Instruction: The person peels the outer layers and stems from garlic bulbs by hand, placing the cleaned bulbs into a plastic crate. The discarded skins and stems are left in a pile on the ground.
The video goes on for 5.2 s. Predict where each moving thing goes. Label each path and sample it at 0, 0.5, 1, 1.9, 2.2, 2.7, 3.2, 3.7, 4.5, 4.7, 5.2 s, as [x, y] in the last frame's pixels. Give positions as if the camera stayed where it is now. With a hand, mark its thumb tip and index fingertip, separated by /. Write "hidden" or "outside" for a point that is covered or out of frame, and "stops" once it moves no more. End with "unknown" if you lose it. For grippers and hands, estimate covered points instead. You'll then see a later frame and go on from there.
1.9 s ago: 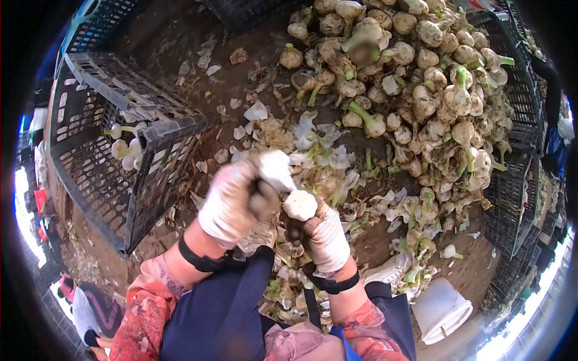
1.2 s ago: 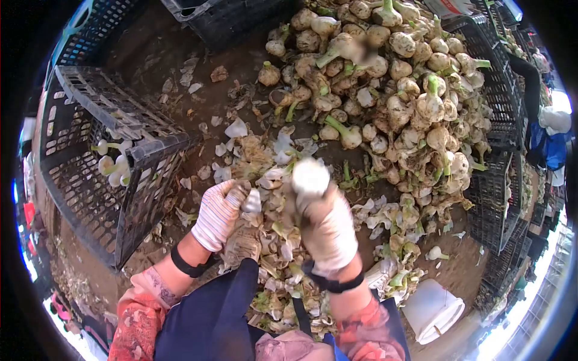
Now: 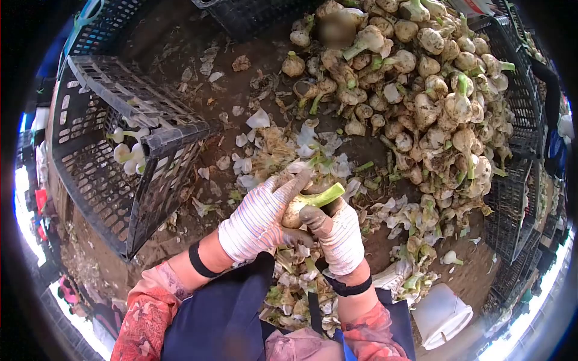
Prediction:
garlic bulb with long green stem: [301, 208] [292, 218] [289, 217] [309, 222] [305, 224] [301, 221] [303, 216] [301, 213] [278, 219] [281, 226] [287, 234]
left hand: [307, 247]/[309, 173] [278, 205]/[302, 191] [298, 243]/[303, 189] [288, 225]/[297, 201] [285, 213]/[291, 205] [276, 206]/[278, 206] [232, 162]/[242, 156] [282, 218]/[287, 203] [288, 216]/[302, 203] [294, 225]/[306, 200] [302, 251]/[311, 189]
right hand: [306, 210]/[304, 188] [308, 220]/[303, 207] [316, 215]/[316, 207] [307, 235]/[317, 204] [305, 237]/[313, 208] [306, 241]/[308, 204] [318, 227]/[298, 208] [297, 230]/[300, 208] [300, 230]/[303, 214] [307, 220]/[304, 211] [304, 227]/[302, 213]

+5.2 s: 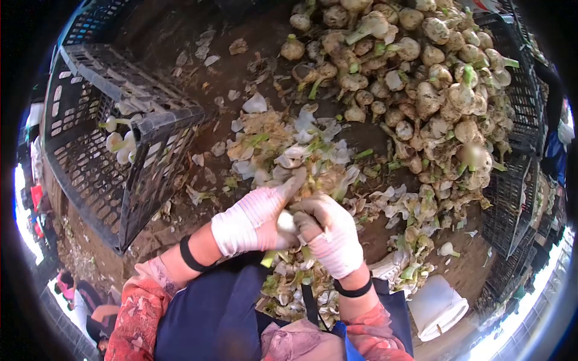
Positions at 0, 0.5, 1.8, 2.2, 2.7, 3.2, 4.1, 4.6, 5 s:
garlic bulb with long green stem: [286, 223] [110, 110] hidden hidden hidden hidden hidden hidden hidden
garlic bulb with short pale stem: [355, 114] [348, 115] [291, 206] [291, 203] [295, 210] [303, 207] [313, 199] hidden hidden
left hand: [301, 240]/[310, 175] [196, 153]/[236, 151] [297, 229]/[296, 176] [294, 219]/[292, 183] [299, 232]/[302, 186] [283, 216]/[289, 197] [226, 133]/[249, 148] [115, 4]/outside [289, 159]/[287, 141]
right hand: [303, 215]/[301, 200] [354, 130]/[350, 110] [302, 214]/[296, 197] [307, 216]/[306, 201] [315, 214]/[323, 181] [302, 220]/[307, 193] [317, 213]/[312, 183] [393, 142]/[395, 127] [398, 149]/[396, 139]

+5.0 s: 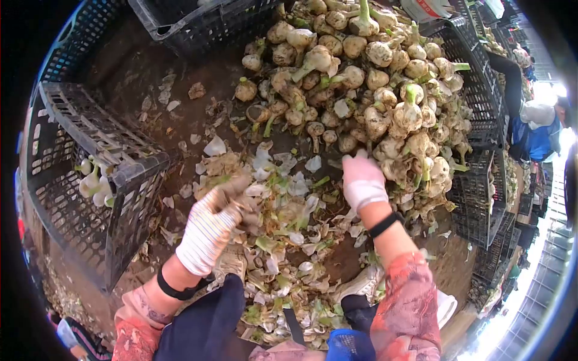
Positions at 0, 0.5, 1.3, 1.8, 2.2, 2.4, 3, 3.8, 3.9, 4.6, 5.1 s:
garlic bulb with short green stem: [359, 152] [275, 232] [268, 239] [272, 248] [277, 236] [281, 235] [270, 223] [181, 32] hidden hidden hidden
small garlic bulb with thin stem: hidden [342, 208] [342, 208] [342, 208] [342, 208] [342, 208] [342, 208] [342, 208] [346, 206] [296, 231] [293, 237]
left hand: [245, 202]/[244, 183] [275, 247]/[280, 214] [272, 243]/[278, 217] [271, 259]/[281, 226] [278, 256]/[276, 215] [263, 244]/[274, 226] [250, 219]/[254, 214] [130, 69]/[203, 69] [174, 86]/[218, 88] [294, 251]/[289, 199] [294, 258]/[289, 214]
right hand: [353, 174]/[350, 164] [285, 236]/[279, 220] [285, 239]/[279, 227] [293, 235]/[290, 221] [279, 252]/[278, 222] [281, 248]/[284, 219] [267, 240]/[268, 214] [338, 218]/[352, 206] [338, 216]/[352, 206] [293, 237]/[293, 213] [296, 245]/[286, 228]

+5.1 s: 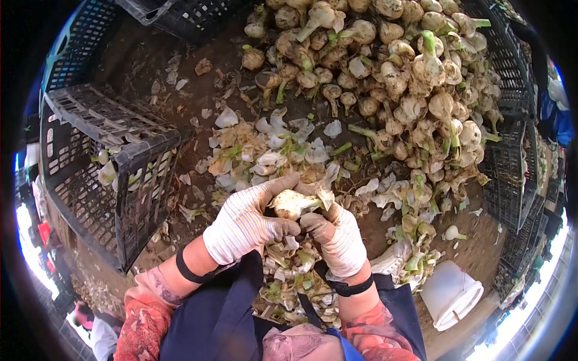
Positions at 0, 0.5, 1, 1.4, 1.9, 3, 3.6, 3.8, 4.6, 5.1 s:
small garlic bulb with thin stem: [291, 205] [292, 201] [285, 215] [297, 204] [292, 206] [280, 198] [276, 211] [283, 225] [271, 211] [275, 213]
left hand: [302, 231]/[299, 181] [286, 204]/[290, 179] [290, 238]/[299, 191] [279, 222]/[288, 188] [270, 200]/[275, 194] [288, 230]/[280, 174] [285, 231]/[285, 185] [284, 240]/[294, 196] [279, 224]/[286, 175] [285, 221]/[294, 175]
right hand: [305, 216]/[296, 197] [311, 209]/[304, 193] [313, 199]/[325, 170] [303, 218]/[307, 184] [298, 221]/[299, 188] [296, 213]/[298, 190] [292, 199]/[296, 178] [301, 186]/[298, 170] [282, 181]/[300, 149] [307, 166]/[297, 151]

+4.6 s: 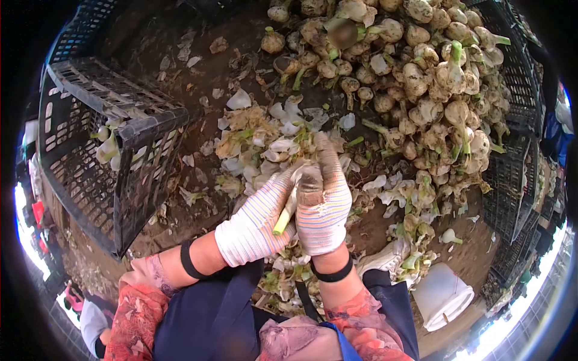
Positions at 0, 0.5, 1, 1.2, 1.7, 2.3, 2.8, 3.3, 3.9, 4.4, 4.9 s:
small garlic bulb with thin stem: [292, 200] [298, 203] [298, 223] [292, 205] [297, 199] [295, 206] [300, 205] [304, 197] [304, 205] hidden hidden
dirty unpeeled garlic bulb: hidden hidden hidden hidden hidden hidden hidden hidden hidden [406, 139] [314, 162]
left hand: [293, 214]/[305, 164] [301, 211]/[315, 164] [287, 225]/[315, 185] [284, 210]/[303, 157] [284, 216]/[299, 177] [282, 213]/[304, 168] [279, 215]/[303, 178] [297, 220]/[303, 178] [301, 228]/[304, 182] [183, 48]/[215, 42] [310, 199]/[289, 148]
right hand: [303, 169]/[321, 139] [327, 157]/[316, 140] [304, 163]/[312, 137] [313, 180]/[313, 155] [302, 201]/[304, 183] [299, 206]/[305, 183] [316, 196]/[315, 179] [305, 209]/[311, 186] [316, 199]/[314, 175] [393, 158]/[396, 141] [337, 188]/[322, 162]

